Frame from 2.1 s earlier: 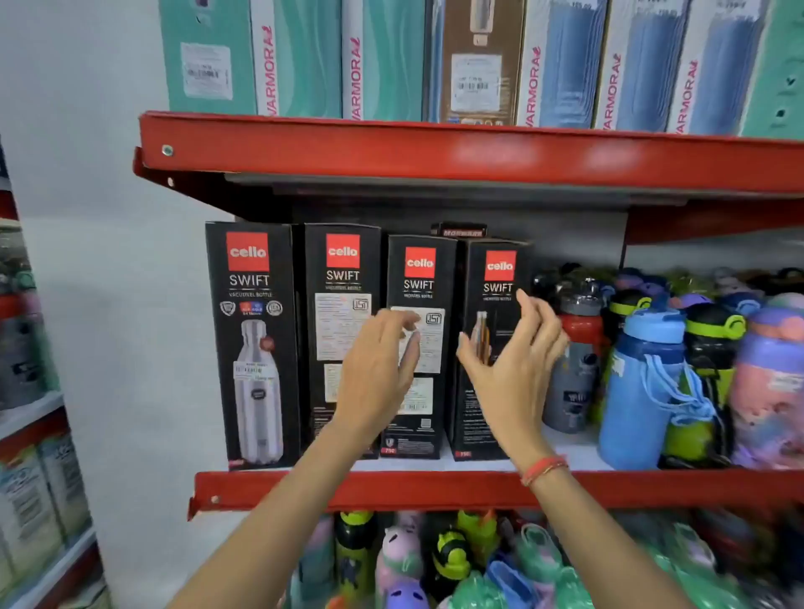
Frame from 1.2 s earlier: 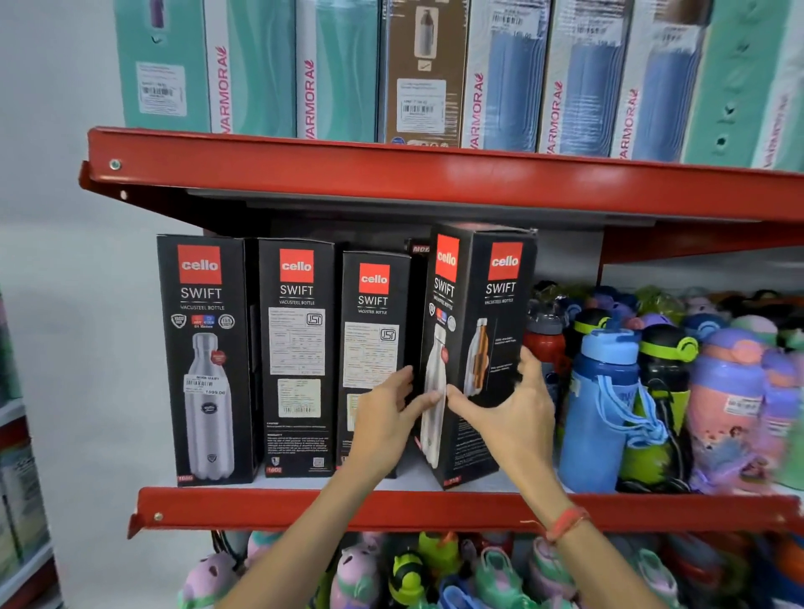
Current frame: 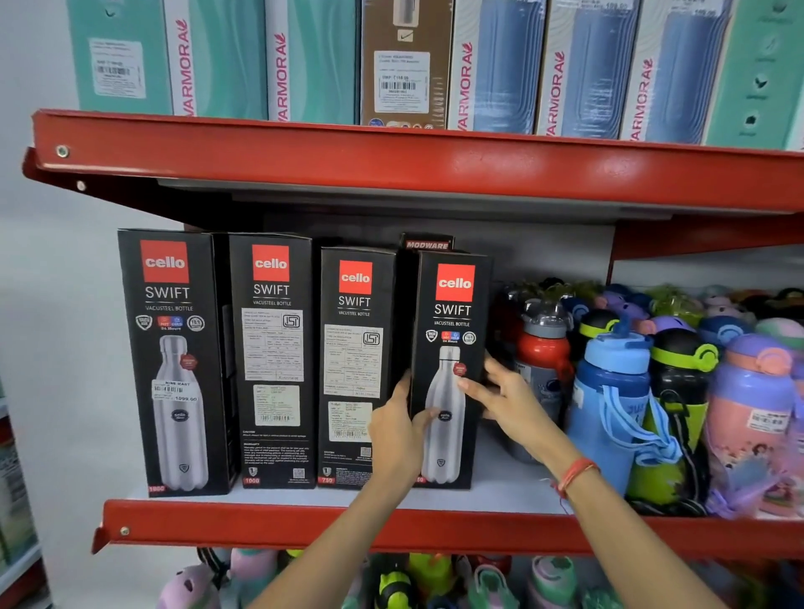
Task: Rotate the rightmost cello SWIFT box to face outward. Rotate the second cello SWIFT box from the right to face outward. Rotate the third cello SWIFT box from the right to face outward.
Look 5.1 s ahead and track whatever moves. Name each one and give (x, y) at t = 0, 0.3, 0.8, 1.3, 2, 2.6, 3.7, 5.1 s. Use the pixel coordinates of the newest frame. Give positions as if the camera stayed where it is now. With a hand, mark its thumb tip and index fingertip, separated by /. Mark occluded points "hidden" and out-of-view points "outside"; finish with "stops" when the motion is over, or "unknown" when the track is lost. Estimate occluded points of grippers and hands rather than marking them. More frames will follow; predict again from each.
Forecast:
left hand: (435, 401)/(406, 363) (415, 426)/(404, 388) (301, 416)/(310, 386) (293, 419)/(310, 391) (313, 382)/(306, 354) (354, 394)/(328, 349) (262, 403)/(263, 382) (213, 408)/(207, 339)
right hand: (456, 382)/(462, 345) (456, 379)/(482, 340) (347, 382)/(390, 343) (316, 355)/(400, 327) (312, 364)/(404, 296) (336, 365)/(368, 313) (351, 365)/(396, 318) (205, 400)/(316, 302)

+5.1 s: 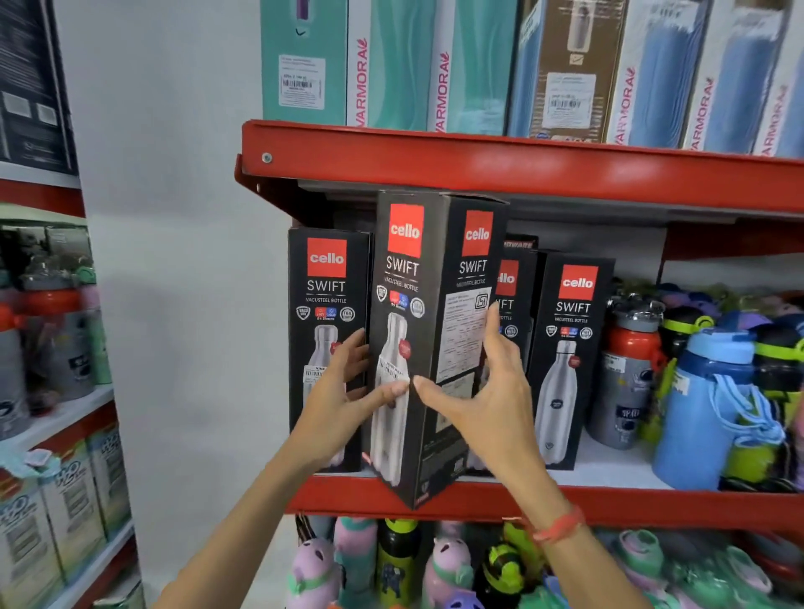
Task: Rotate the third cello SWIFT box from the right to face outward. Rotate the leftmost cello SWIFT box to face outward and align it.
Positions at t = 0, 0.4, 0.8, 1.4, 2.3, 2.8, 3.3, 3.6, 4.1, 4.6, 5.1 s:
black cello SWIFT bottle box: (433, 348) (411, 344) (418, 340) (416, 353) stops
left hand: (405, 387)/(372, 328) (429, 385)/(399, 328) (436, 372)/(397, 322) (432, 376)/(383, 340) (348, 392)/(321, 338) (318, 405)/(295, 369) (287, 411)/(284, 375) (280, 418)/(283, 381) (277, 423)/(278, 385) (398, 437)/(384, 404) (382, 423)/(378, 406)
right hand: (412, 379)/(497, 295) (435, 369)/(458, 297) (438, 360)/(454, 294) (436, 351)/(459, 305) (385, 383)/(386, 350) (321, 436)/(372, 386) (320, 444)/(361, 379) (322, 452)/(359, 389) (327, 461)/(359, 392) (422, 450)/(448, 408) (438, 444)/(447, 413)

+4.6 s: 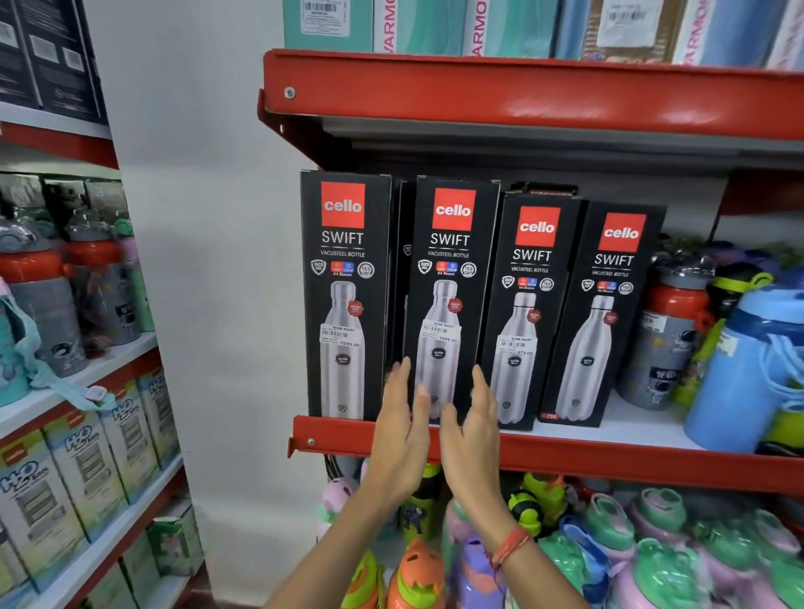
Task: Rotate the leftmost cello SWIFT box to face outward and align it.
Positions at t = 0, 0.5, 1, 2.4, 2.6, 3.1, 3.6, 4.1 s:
black cello SWIFT bottle box: (602, 314) (602, 314) (602, 314) (602, 314) (602, 314) (602, 314) (607, 319) (619, 326)
left hand: (423, 385)/(409, 354) (407, 370)/(403, 356) (398, 374)/(414, 405) (513, 384)/(493, 369) (511, 388)/(496, 371) (587, 393)/(578, 366) (609, 365)/(568, 349) (626, 388)/(580, 365)
right hand: (447, 399)/(475, 360) (463, 393)/(473, 366) (464, 403)/(466, 370) (544, 402)/(534, 380) (548, 410)/(549, 375) (619, 393)/(615, 366) (625, 378)/(639, 341) (641, 400)/(658, 356)

